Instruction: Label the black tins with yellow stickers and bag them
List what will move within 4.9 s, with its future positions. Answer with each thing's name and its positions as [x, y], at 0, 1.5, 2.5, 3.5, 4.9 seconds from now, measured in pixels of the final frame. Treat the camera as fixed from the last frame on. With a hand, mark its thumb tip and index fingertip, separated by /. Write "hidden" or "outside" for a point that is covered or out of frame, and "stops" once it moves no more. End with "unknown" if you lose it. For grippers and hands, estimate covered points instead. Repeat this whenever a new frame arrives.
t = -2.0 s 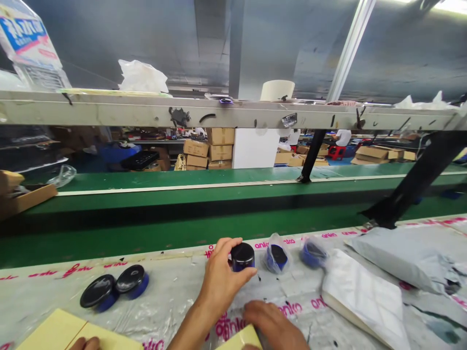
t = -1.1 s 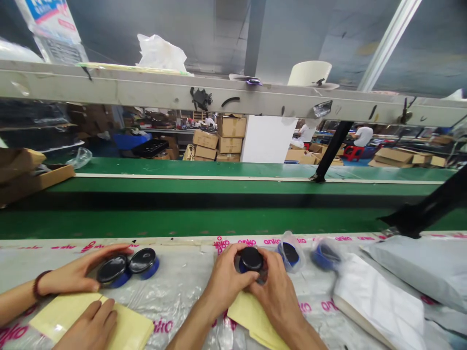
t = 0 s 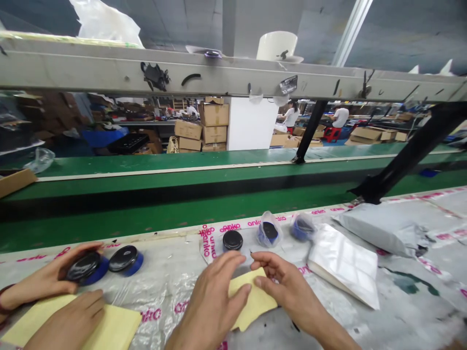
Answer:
yellow sticker sheet: [252, 297] [236, 294] [241, 291] [235, 286] [236, 290]
left hand: [244, 280]/[247, 256] [242, 277]/[244, 289] [244, 280]/[243, 296] [239, 272]/[236, 292] [237, 267]/[234, 271]
right hand: [255, 277]/[250, 258] [247, 275]/[239, 271] [251, 280]/[244, 278] [240, 275]/[237, 265] [243, 270]/[240, 281]

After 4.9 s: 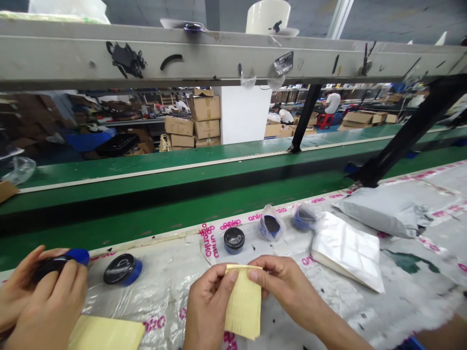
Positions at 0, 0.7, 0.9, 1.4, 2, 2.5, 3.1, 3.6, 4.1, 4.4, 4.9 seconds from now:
yellow sticker sheet: [243, 301] [244, 303] [246, 307] [243, 310] [235, 317] [228, 329] [225, 329] [225, 324] [224, 323] [223, 326] [224, 328]
left hand: [241, 269]/[238, 272] [241, 268]/[239, 275] [242, 271]/[240, 281] [238, 270]/[236, 282] [234, 278]/[233, 290] [229, 284]/[229, 299] [228, 285]/[227, 302] [231, 288]/[232, 294] [229, 283]/[233, 296] [227, 284]/[229, 296] [228, 282]/[229, 296]
right hand: [247, 271]/[245, 282] [248, 272]/[251, 286] [245, 274]/[243, 280] [242, 273]/[249, 294] [237, 279]/[233, 282] [239, 283]/[232, 288] [237, 283]/[230, 289] [240, 285]/[233, 292] [238, 282]/[233, 289] [237, 285]/[233, 291] [234, 282]/[225, 281]

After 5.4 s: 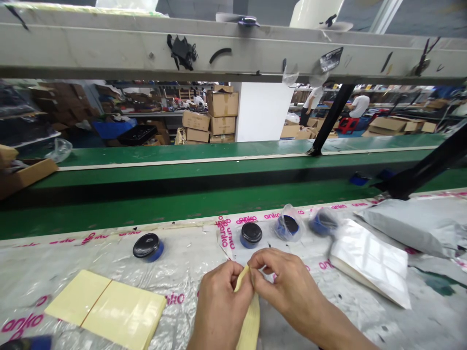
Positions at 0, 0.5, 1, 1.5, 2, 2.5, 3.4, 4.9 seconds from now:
round black and blue tin: [251, 235] [251, 235] [251, 235] [251, 233] [240, 234] [233, 237] [233, 242] [233, 242]
yellow sticker sheet: [249, 310] [246, 310] [239, 305] [238, 280] stops
left hand: [246, 272]/[245, 287] [244, 274]/[247, 285] [232, 280]/[235, 271] [257, 245]/[252, 220] [244, 241]/[241, 224] [236, 244]/[232, 226] [236, 248]/[232, 228] [237, 249]/[233, 229]
right hand: [256, 272]/[251, 277] [257, 279]/[255, 283] [267, 249]/[267, 256] [265, 228]/[267, 239] [259, 231]/[259, 239] [247, 237]/[245, 241] [247, 238]/[245, 243] [248, 241]/[243, 243]

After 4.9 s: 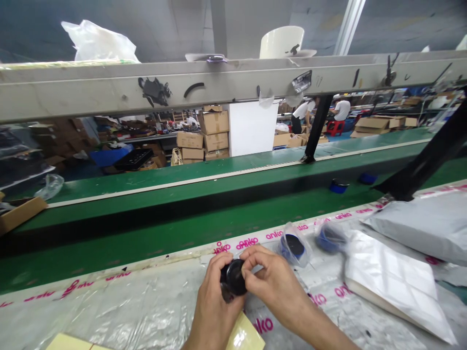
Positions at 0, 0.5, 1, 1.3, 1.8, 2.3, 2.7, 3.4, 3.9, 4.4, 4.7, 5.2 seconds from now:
round black and blue tin: [234, 278] [234, 278] [235, 279] [234, 274] [227, 271] [227, 273] [233, 275] [234, 272] [232, 275] [233, 275] [234, 276] [228, 277]
left hand: [240, 285]/[233, 261] [240, 286]/[233, 262] [245, 283]/[232, 262] [246, 284]/[229, 258] [239, 279]/[223, 250] [239, 280]/[225, 253] [247, 290]/[231, 252] [239, 284]/[229, 250] [232, 274]/[228, 254] [229, 277]/[228, 252] [246, 294]/[230, 252] [238, 281]/[228, 259]
right hand: [251, 276]/[245, 279] [248, 276]/[243, 281] [243, 271]/[245, 272] [248, 258]/[242, 256] [248, 293]/[237, 291] [253, 273]/[249, 250] [244, 271]/[236, 254] [244, 275]/[237, 255] [240, 274]/[237, 258] [242, 269]/[237, 256] [243, 268]/[234, 256] [243, 280]/[232, 272]

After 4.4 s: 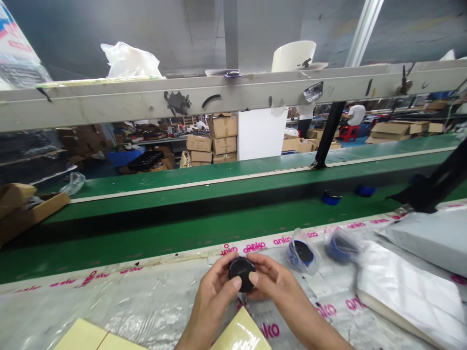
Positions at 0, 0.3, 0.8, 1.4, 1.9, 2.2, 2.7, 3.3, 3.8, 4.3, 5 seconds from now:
round black and blue tin: [242, 274] [243, 275] [237, 277] [237, 277] [239, 278] [242, 281] [243, 282] [238, 270] [229, 267] [230, 267] [233, 269]
left hand: [237, 276]/[236, 253] [254, 295]/[238, 253] [245, 283]/[236, 260] [244, 285]/[238, 261] [245, 285]/[238, 263] [246, 288]/[241, 264] [249, 288]/[241, 264] [249, 283]/[236, 256] [218, 255]/[243, 271] [237, 273]/[225, 252] [247, 281]/[232, 251]
right hand: [250, 270]/[245, 258] [252, 269]/[242, 257] [251, 281]/[240, 272] [250, 282]/[242, 275] [250, 281]/[244, 280] [248, 279]/[248, 267] [247, 276]/[249, 263] [256, 264]/[249, 256] [256, 264]/[249, 256] [254, 267]/[249, 258] [250, 270]/[246, 257]

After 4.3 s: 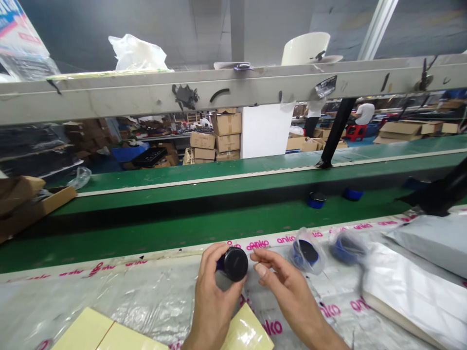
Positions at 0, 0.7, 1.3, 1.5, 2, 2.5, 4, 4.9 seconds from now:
round black and blue tin: [233, 263] [236, 265] [251, 259] [251, 260] [247, 267] [212, 269] [210, 301] [212, 302]
left hand: [240, 269]/[229, 249] [251, 278]/[235, 248] [250, 278]/[238, 247] [248, 277]/[240, 249] [257, 284]/[240, 247] [229, 276]/[210, 248] [217, 300]/[206, 278] [217, 305]/[207, 282]
right hand: [258, 264]/[252, 255] [254, 267]/[249, 254] [256, 266]/[256, 242] [256, 265]/[254, 243] [254, 268]/[248, 247] [248, 283]/[246, 266] [223, 303]/[214, 291] [226, 308]/[220, 311]

